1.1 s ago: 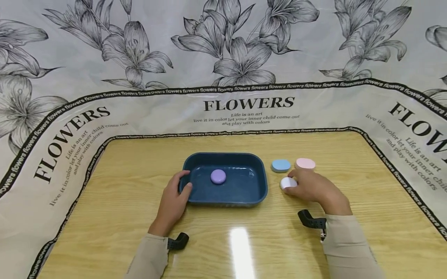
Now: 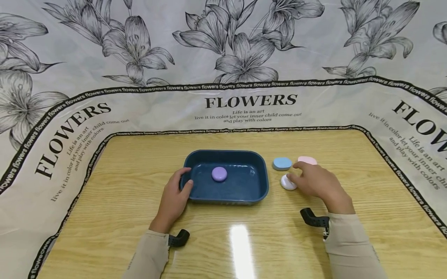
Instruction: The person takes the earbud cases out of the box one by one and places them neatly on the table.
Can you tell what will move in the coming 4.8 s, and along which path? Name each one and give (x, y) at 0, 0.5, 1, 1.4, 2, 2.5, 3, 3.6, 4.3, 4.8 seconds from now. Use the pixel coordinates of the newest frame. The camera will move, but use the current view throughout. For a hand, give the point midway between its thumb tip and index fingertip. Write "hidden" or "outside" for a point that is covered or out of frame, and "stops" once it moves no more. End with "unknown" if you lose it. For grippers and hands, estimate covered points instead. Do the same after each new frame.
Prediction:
right hand: (296, 170) (297, 163) (290, 161) (278, 158) (259, 157) (254, 155) (245, 159) (238, 167) (235, 163) (232, 162)

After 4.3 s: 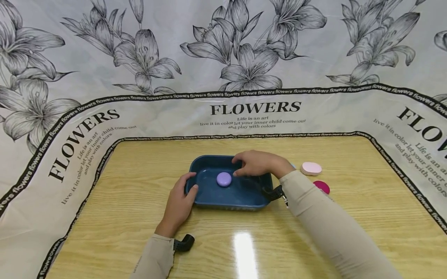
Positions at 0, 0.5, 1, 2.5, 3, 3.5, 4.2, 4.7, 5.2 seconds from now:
purple round earbud case: (224, 179) (224, 179) (224, 179) (221, 179) (220, 180) (220, 180) (220, 178) (223, 175) (230, 172)
right hand: (240, 168) (236, 167) (229, 169) (227, 179) (229, 181) (229, 182) (226, 179) (226, 176) (233, 173)

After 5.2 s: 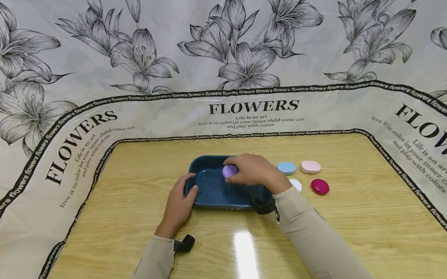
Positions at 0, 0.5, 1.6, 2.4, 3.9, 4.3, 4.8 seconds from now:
purple round earbud case: (230, 171) (236, 171) (259, 165) (270, 169) (303, 193) (302, 203) (301, 206)
right hand: (232, 173) (237, 171) (261, 165) (271, 167) (304, 191) (301, 204) (300, 207)

